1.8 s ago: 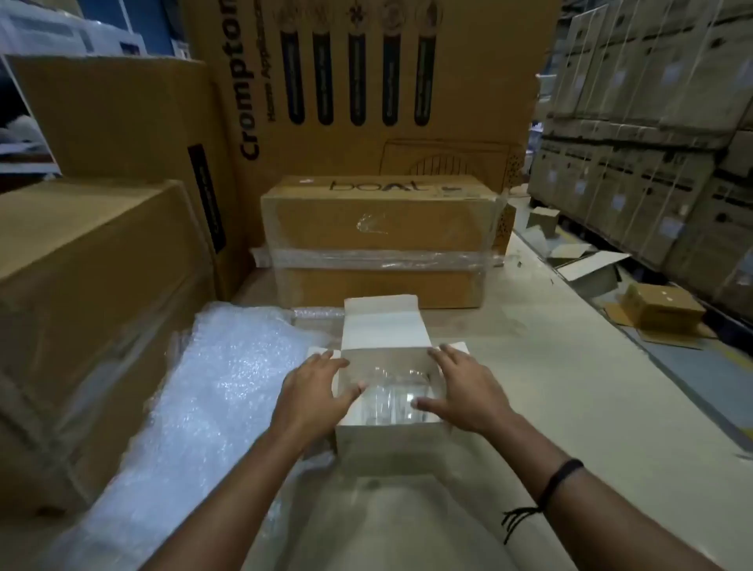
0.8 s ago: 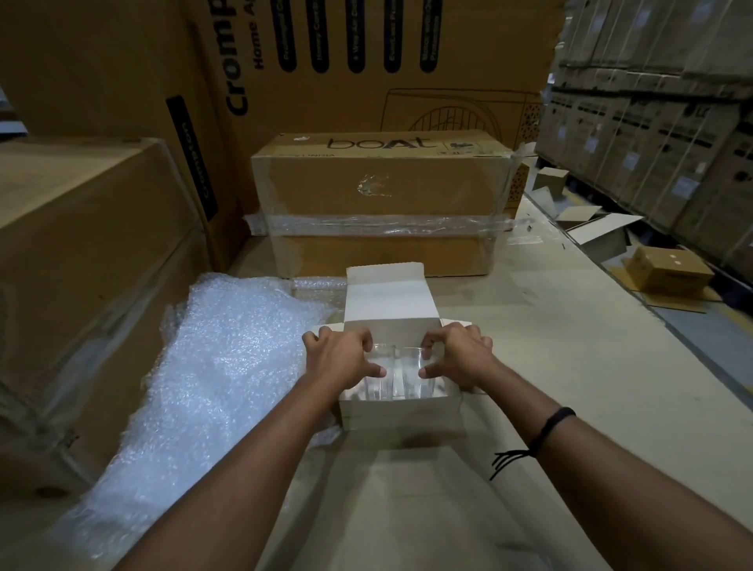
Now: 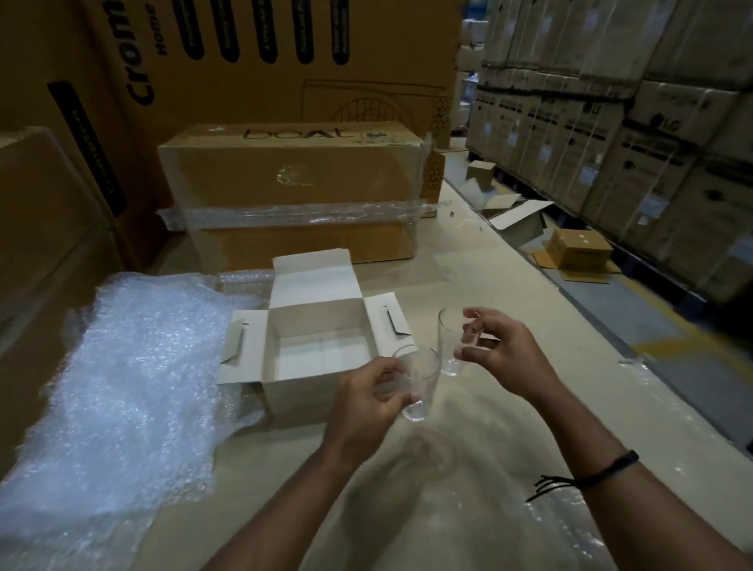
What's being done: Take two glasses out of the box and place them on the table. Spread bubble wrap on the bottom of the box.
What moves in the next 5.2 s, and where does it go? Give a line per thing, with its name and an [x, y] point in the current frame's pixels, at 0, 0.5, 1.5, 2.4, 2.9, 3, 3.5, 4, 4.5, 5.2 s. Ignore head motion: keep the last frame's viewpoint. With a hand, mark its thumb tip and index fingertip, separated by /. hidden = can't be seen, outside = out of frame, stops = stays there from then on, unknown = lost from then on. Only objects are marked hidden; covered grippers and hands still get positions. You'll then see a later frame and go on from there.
clear drinking glass: [415, 381] [447, 372] stops
bubble wrap sheet: hidden hidden hidden [131, 390] [99, 411] [126, 432] [304, 456] [317, 482] [300, 484] [379, 487]
left hand: [418, 398]/[408, 372] [455, 390]/[435, 355] [326, 407]/[311, 372] [139, 423]/[149, 421] [170, 456]/[176, 455] [193, 479]/[198, 476] [267, 464]/[268, 414] [251, 457]/[255, 431] [155, 456]/[153, 455] [300, 463]/[313, 443]
right hand: [456, 356]/[465, 345] [467, 363]/[472, 342] [376, 382]/[370, 338] [290, 437]/[304, 413] [211, 367]/[234, 406] [178, 403]/[208, 409] [357, 386]/[331, 386] [316, 450]/[320, 422] [308, 430]/[313, 421] [416, 414]/[415, 386]

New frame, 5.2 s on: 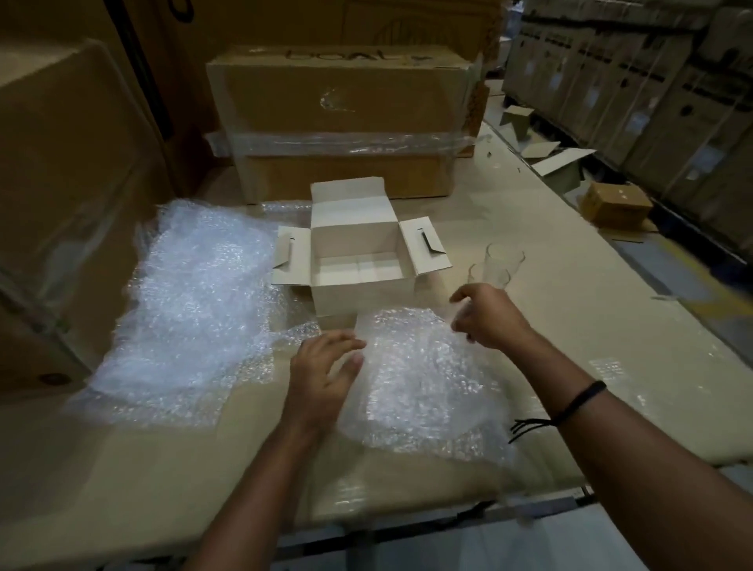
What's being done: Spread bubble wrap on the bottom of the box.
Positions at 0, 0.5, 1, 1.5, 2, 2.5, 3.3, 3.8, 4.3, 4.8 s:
bubble wrap sheet: [421, 380] [409, 381] [391, 389] [345, 345] [360, 256] [365, 270] [357, 275] [353, 263] [355, 269] [356, 271]
left hand: [359, 348]/[366, 339] [370, 381]/[356, 340] [327, 362]/[323, 366] [273, 305]/[268, 288] [297, 231]/[301, 227] [319, 273]/[312, 241] [325, 252]/[326, 237] [325, 251]/[322, 257] [337, 288]/[338, 280] [338, 273]/[338, 260]
right hand: [455, 327]/[454, 303] [436, 363]/[439, 350] [391, 316]/[402, 271] [373, 287]/[384, 252] [399, 206]/[406, 206] [394, 261]/[392, 233] [388, 255]/[371, 234] [381, 260]/[377, 248] [385, 279]/[388, 274] [380, 265]/[369, 253]

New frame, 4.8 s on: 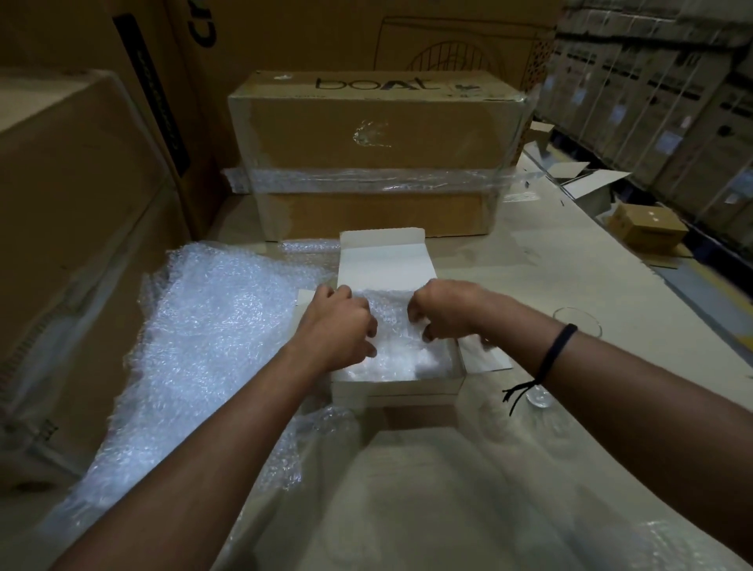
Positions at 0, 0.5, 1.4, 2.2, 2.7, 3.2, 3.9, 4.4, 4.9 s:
bubble wrap sheet: [395, 340] [400, 347] [388, 349] [387, 345] [395, 354] [389, 346] [384, 340] [382, 351] [383, 338]
left hand: [375, 345]/[374, 326] [363, 373]/[368, 340] [366, 355]/[362, 334] [348, 334]/[351, 330] [385, 384]/[363, 375] [388, 411]/[363, 369] [387, 413]/[354, 381] [347, 414]/[339, 394] [254, 416]/[244, 400]
right hand: [425, 335]/[410, 317] [417, 316]/[406, 308] [412, 349]/[402, 326] [407, 331]/[379, 303] [378, 323]/[339, 308] [376, 345]/[336, 350] [438, 357]/[437, 354] [365, 335]/[329, 325] [358, 378]/[349, 362]

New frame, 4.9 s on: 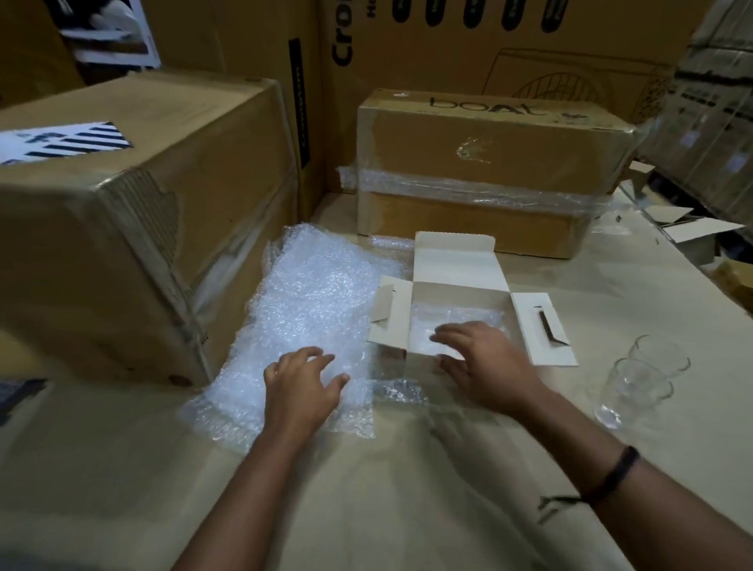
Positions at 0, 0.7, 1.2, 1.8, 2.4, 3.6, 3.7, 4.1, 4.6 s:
bubble wrap sheet: hidden [301, 353] [416, 427] [464, 446] [473, 458] [536, 470] [538, 475] [514, 445] [469, 322]
left hand: [342, 369]/[334, 356] [342, 402]/[342, 400] [392, 441]/[399, 421] [428, 440]/[428, 415] [391, 419]/[390, 413] [490, 439]/[475, 434] [494, 440]/[492, 439] [466, 413]/[458, 397] [426, 303]/[416, 298]
right hand: [440, 353]/[432, 340] [419, 370]/[422, 407] [489, 418]/[475, 418] [479, 443]/[484, 404] [492, 396]/[491, 399] [580, 467]/[608, 469] [581, 472]/[605, 466] [565, 442]/[581, 422] [514, 307]/[522, 309]

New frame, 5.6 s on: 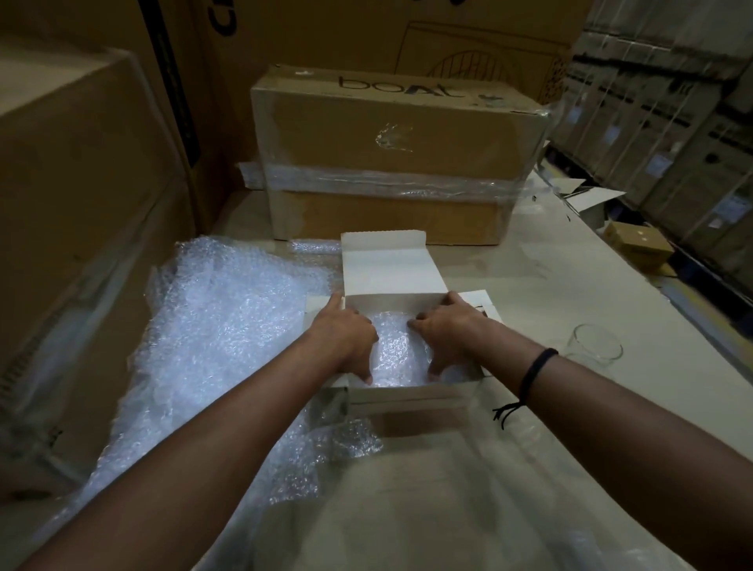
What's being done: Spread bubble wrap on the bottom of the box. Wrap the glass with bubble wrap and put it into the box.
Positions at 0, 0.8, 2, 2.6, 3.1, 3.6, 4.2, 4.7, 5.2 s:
clear drinking glass: [579, 364] [579, 364] [579, 364] [579, 364] [579, 364] [579, 364] [579, 364] [579, 364] [548, 411]
clear drinking glass: [593, 347] [593, 347] [593, 347] [593, 347] [593, 347] [593, 347] [593, 347] [593, 347] [601, 369]
left hand: [375, 382]/[374, 341] [389, 362]/[378, 337] [383, 356]/[374, 363] [415, 415]/[358, 394] [268, 382]/[268, 358] [253, 413]/[245, 382] [267, 420]/[269, 398] [576, 459]/[569, 397] [570, 433]/[558, 424]
right hand: [426, 384]/[415, 329] [432, 371]/[408, 315] [420, 349]/[388, 315] [448, 372]/[443, 349] [392, 391]/[393, 379] [364, 461]/[371, 426] [381, 456]/[383, 422] [641, 376]/[621, 342] [613, 382]/[624, 381]

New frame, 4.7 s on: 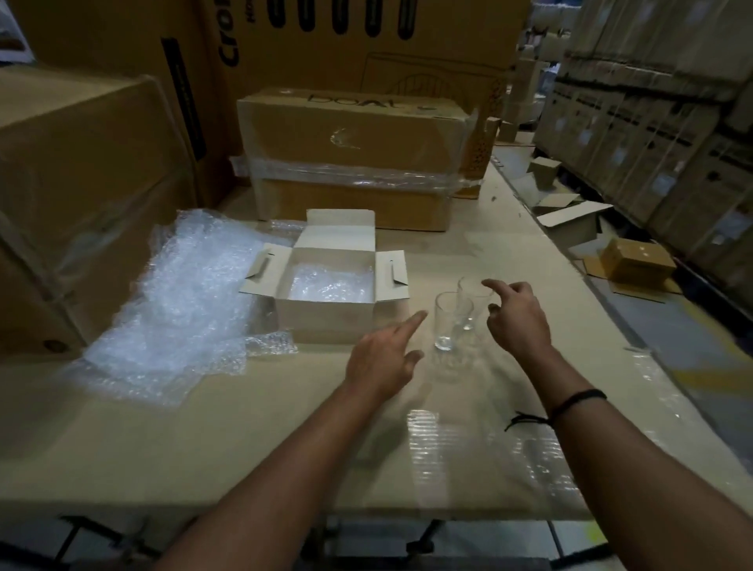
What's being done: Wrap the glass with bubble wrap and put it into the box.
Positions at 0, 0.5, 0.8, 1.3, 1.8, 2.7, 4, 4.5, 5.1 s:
clear drinking glass: [451, 321] [425, 331] [337, 341] [308, 335] stops
clear drinking glass: [473, 301] [478, 308] [411, 325] [357, 328] stops
bubble wrap sheet: hidden hidden hidden hidden [197, 299] [190, 333] [290, 420] [308, 433] [330, 431]
left hand: [422, 351]/[422, 308] [424, 336]/[420, 332] [330, 347]/[329, 335] [306, 340]/[300, 309] [203, 309]/[204, 287] [227, 384]/[226, 390] [162, 371]/[175, 348] [234, 415]/[240, 399] [256, 415]/[266, 413]
right hand: [496, 306]/[486, 283] [480, 314]/[491, 315] [413, 333]/[425, 329] [352, 333]/[364, 324] [297, 393]/[314, 383] [285, 374]/[296, 395] [365, 373]/[355, 373] [375, 372]/[381, 355] [379, 402]/[372, 366]

